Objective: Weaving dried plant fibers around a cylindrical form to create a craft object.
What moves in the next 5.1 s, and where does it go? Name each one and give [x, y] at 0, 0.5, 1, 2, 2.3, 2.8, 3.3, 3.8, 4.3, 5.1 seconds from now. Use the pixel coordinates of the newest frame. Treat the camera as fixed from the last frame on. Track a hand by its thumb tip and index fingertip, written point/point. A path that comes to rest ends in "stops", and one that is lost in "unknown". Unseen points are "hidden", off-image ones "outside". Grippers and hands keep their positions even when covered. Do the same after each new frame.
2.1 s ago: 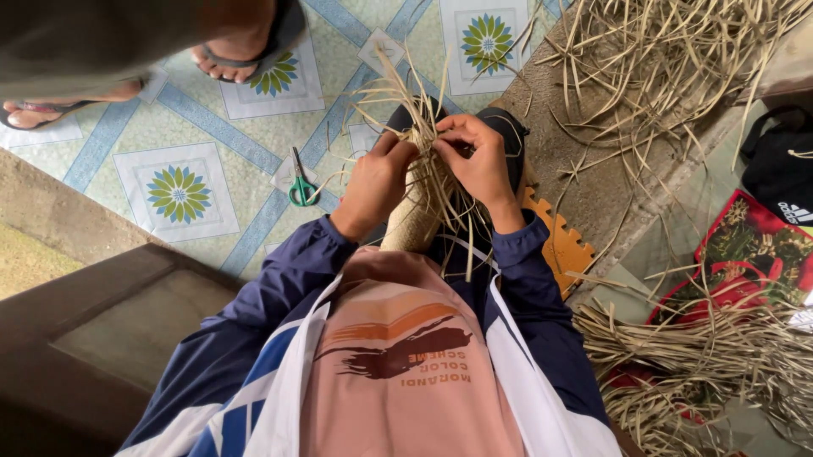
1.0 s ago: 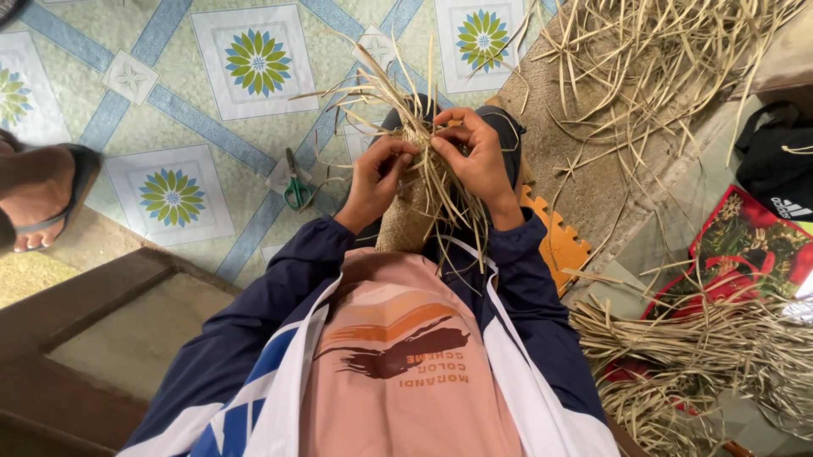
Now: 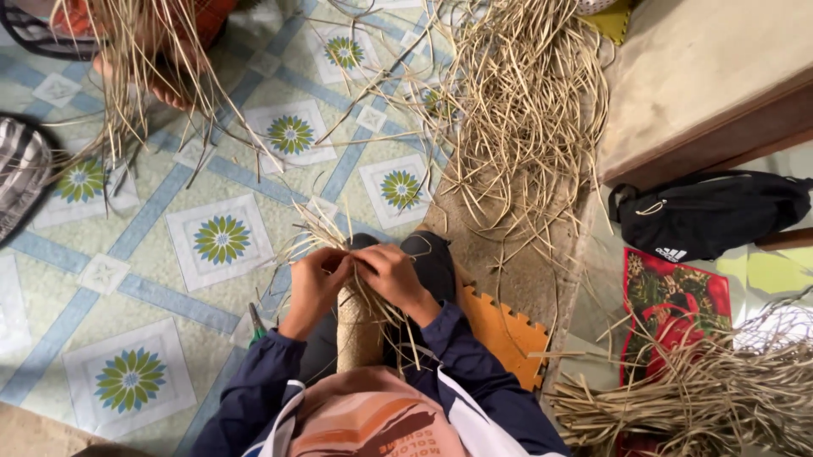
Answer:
left hand: [353, 261]/[351, 257] [347, 268]/[347, 271] [342, 271]/[346, 273] [346, 272]/[347, 265] [340, 271]/[347, 263] [337, 274]/[350, 266] [342, 290]/[345, 271] [336, 291]/[349, 274] [345, 264]/[346, 253] [349, 267]/[350, 264]
right hand: [357, 259]/[349, 250] [348, 266]/[342, 258] [355, 250]/[353, 254] [368, 249]/[369, 249] [370, 250]/[375, 251] [373, 257]/[374, 257] [363, 256]/[366, 258] [369, 263]/[374, 262] [368, 262]/[373, 262] [358, 265]/[357, 258]

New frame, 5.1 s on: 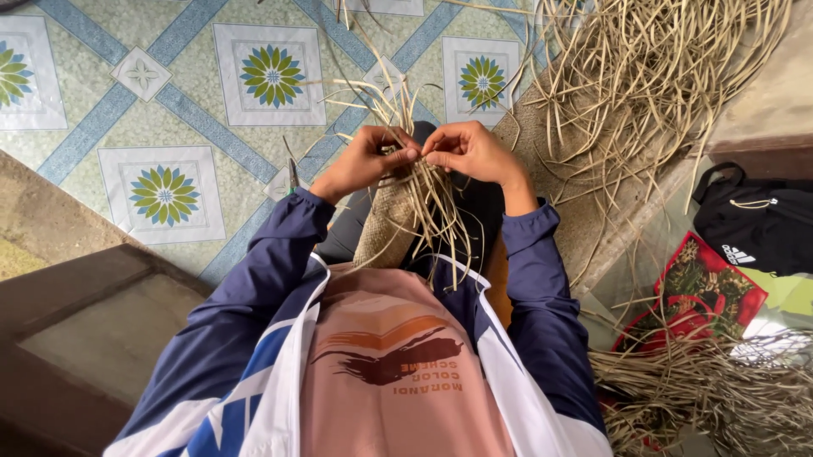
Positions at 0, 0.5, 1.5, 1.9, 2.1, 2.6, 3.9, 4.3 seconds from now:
woven straw cylindrical basket with loose fiber ends: [394, 211] [394, 213] [407, 211] [404, 213] [404, 214] [409, 219] [404, 209] [404, 209]
left hand: [419, 162]/[419, 158] [424, 162]/[420, 154] [413, 162]/[406, 155] [415, 164]/[407, 156] [415, 163]/[407, 156] [427, 180]/[419, 164] [406, 166]/[401, 143] [398, 161]/[395, 140]
right hand: [425, 161]/[426, 153] [418, 166]/[423, 153] [417, 191]/[418, 194] [417, 199]/[415, 203] [415, 202]/[413, 205] [423, 177]/[422, 163] [445, 191]/[434, 192] [437, 175]/[436, 171]

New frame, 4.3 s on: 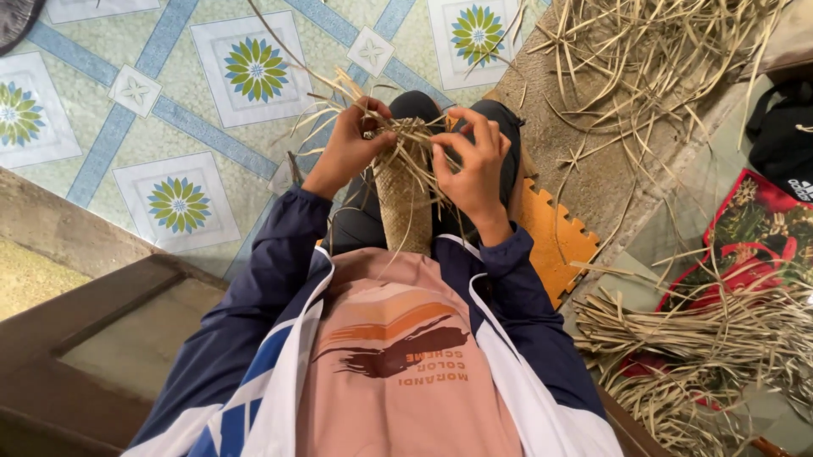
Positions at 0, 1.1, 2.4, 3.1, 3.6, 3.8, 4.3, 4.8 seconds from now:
left hand: [394, 137]/[388, 115] [398, 146]/[401, 150] [369, 138]/[377, 126] [385, 164]/[405, 159] [384, 167]/[408, 156] [386, 164]/[409, 153] [396, 151]/[401, 144] [397, 149]/[402, 142]
right hand: [434, 147]/[432, 143] [412, 133]/[417, 137] [418, 147]/[424, 136] [414, 135]/[435, 138] [411, 136]/[430, 135] [414, 134]/[432, 134] [435, 135]/[428, 125] [421, 139]/[417, 136]

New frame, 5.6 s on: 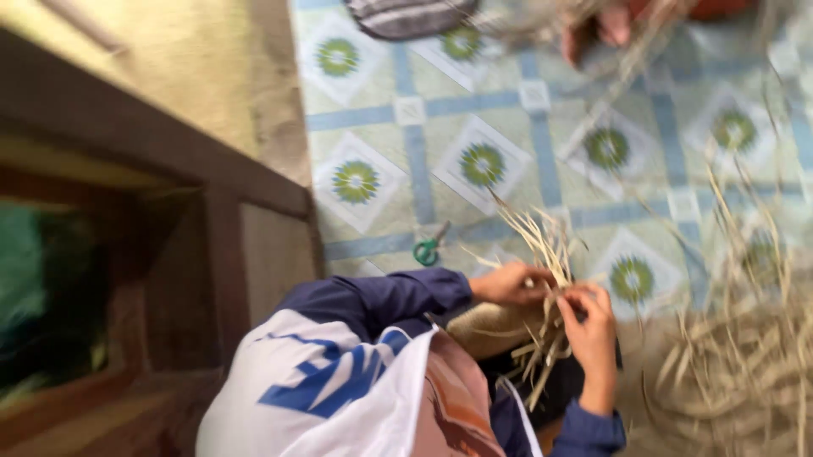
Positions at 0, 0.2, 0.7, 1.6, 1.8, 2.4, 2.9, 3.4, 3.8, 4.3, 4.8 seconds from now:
woven straw cylindrical basket with loose fiber ends: [506, 325] [500, 324] [500, 326] [515, 314] [517, 315] [518, 313] [531, 319] [530, 323] [535, 320] [543, 327] [542, 326]
left hand: [543, 296]/[554, 287] [541, 299]/[543, 294] [544, 297]/[546, 298] [551, 293]/[556, 290] [549, 289]/[557, 288] [542, 287]/[557, 285] [553, 283]/[558, 279] [562, 288]/[563, 285] [567, 282]/[552, 289] [559, 292]/[547, 303] [535, 292]/[534, 300]
right hand: [558, 300]/[563, 297] [552, 303]/[556, 299] [552, 303]/[554, 303] [576, 298]/[581, 298] [577, 297]/[580, 298] [577, 290]/[576, 288] [567, 282]/[573, 279] [565, 279]/[572, 280] [566, 281]/[575, 280] [572, 304]/[578, 296] [588, 308]/[592, 290]

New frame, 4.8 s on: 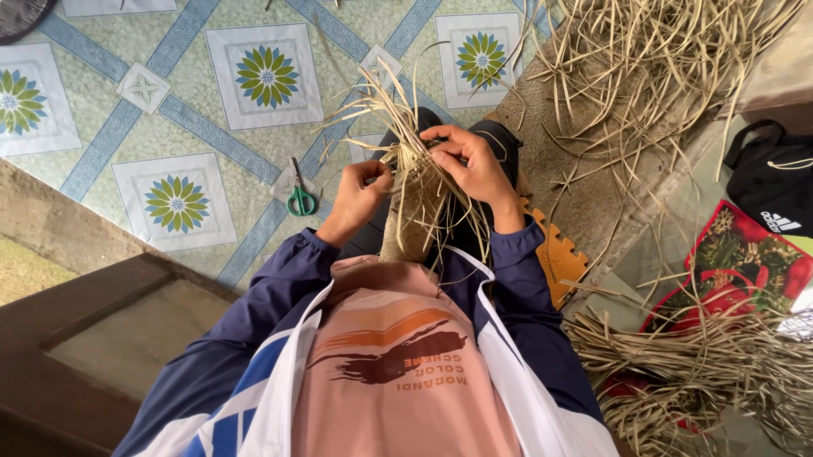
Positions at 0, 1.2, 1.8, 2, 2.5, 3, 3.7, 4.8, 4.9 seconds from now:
woven straw cylindrical basket with loose fiber ends: [414, 203] [385, 200] [381, 199] [392, 196] [390, 204] [437, 150] [443, 124] [450, 89] [462, 109]
left hand: [387, 179]/[392, 187] [394, 163]/[389, 127] [379, 218]/[353, 195] [360, 241]/[355, 202] [356, 236]/[341, 225] [412, 211]/[382, 149] [402, 182]/[358, 115] [391, 133]/[422, 169] [404, 136]/[430, 172]
right hand: [434, 154]/[424, 136] [425, 145]/[424, 146] [449, 169]/[439, 174] [452, 170]/[445, 174] [442, 171]/[440, 183] [521, 100]/[516, 115] [541, 95]/[542, 116] [421, 185]/[445, 120] [423, 168]/[447, 129]

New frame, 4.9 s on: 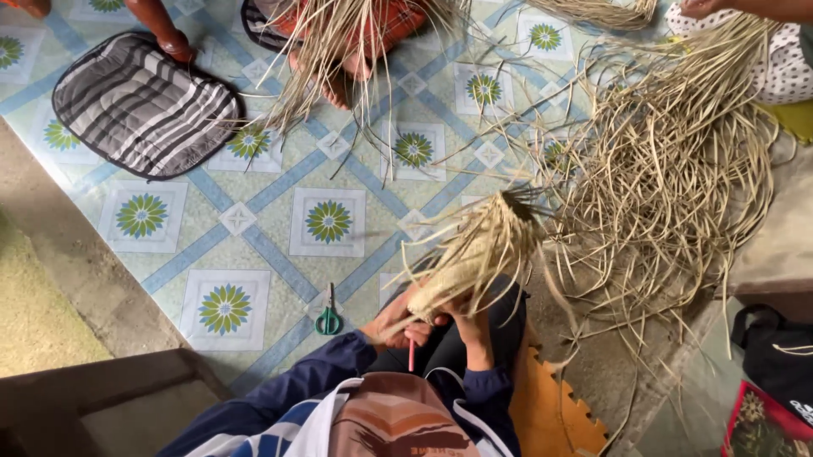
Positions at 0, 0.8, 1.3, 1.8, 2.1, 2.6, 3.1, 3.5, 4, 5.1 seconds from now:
woven straw cylindrical basket with loose fiber ends: [467, 258] [471, 261] [483, 289] [474, 305] [470, 307] [460, 257] [436, 241] [445, 257] [461, 252] [467, 246]
thin pink weaving tool: [412, 354] [399, 330] [391, 314] hidden hidden hidden hidden hidden hidden hidden
left hand: [419, 271]/[437, 301] [439, 305]/[439, 289] [420, 292]/[427, 287] [457, 257]/[460, 257] [456, 272]/[455, 273] [441, 241]/[436, 247] [434, 261]/[433, 259] [425, 266]/[425, 266] [414, 240]/[415, 231] [444, 281]/[445, 292]
right hand: [435, 304]/[458, 275] [481, 278]/[484, 256] [495, 277]/[497, 272] [486, 270]/[503, 239] [478, 260]/[504, 220] [466, 277]/[504, 232] [486, 264]/[482, 254] [455, 270]/[458, 273] [470, 264]/[493, 266] [503, 240]/[499, 232]

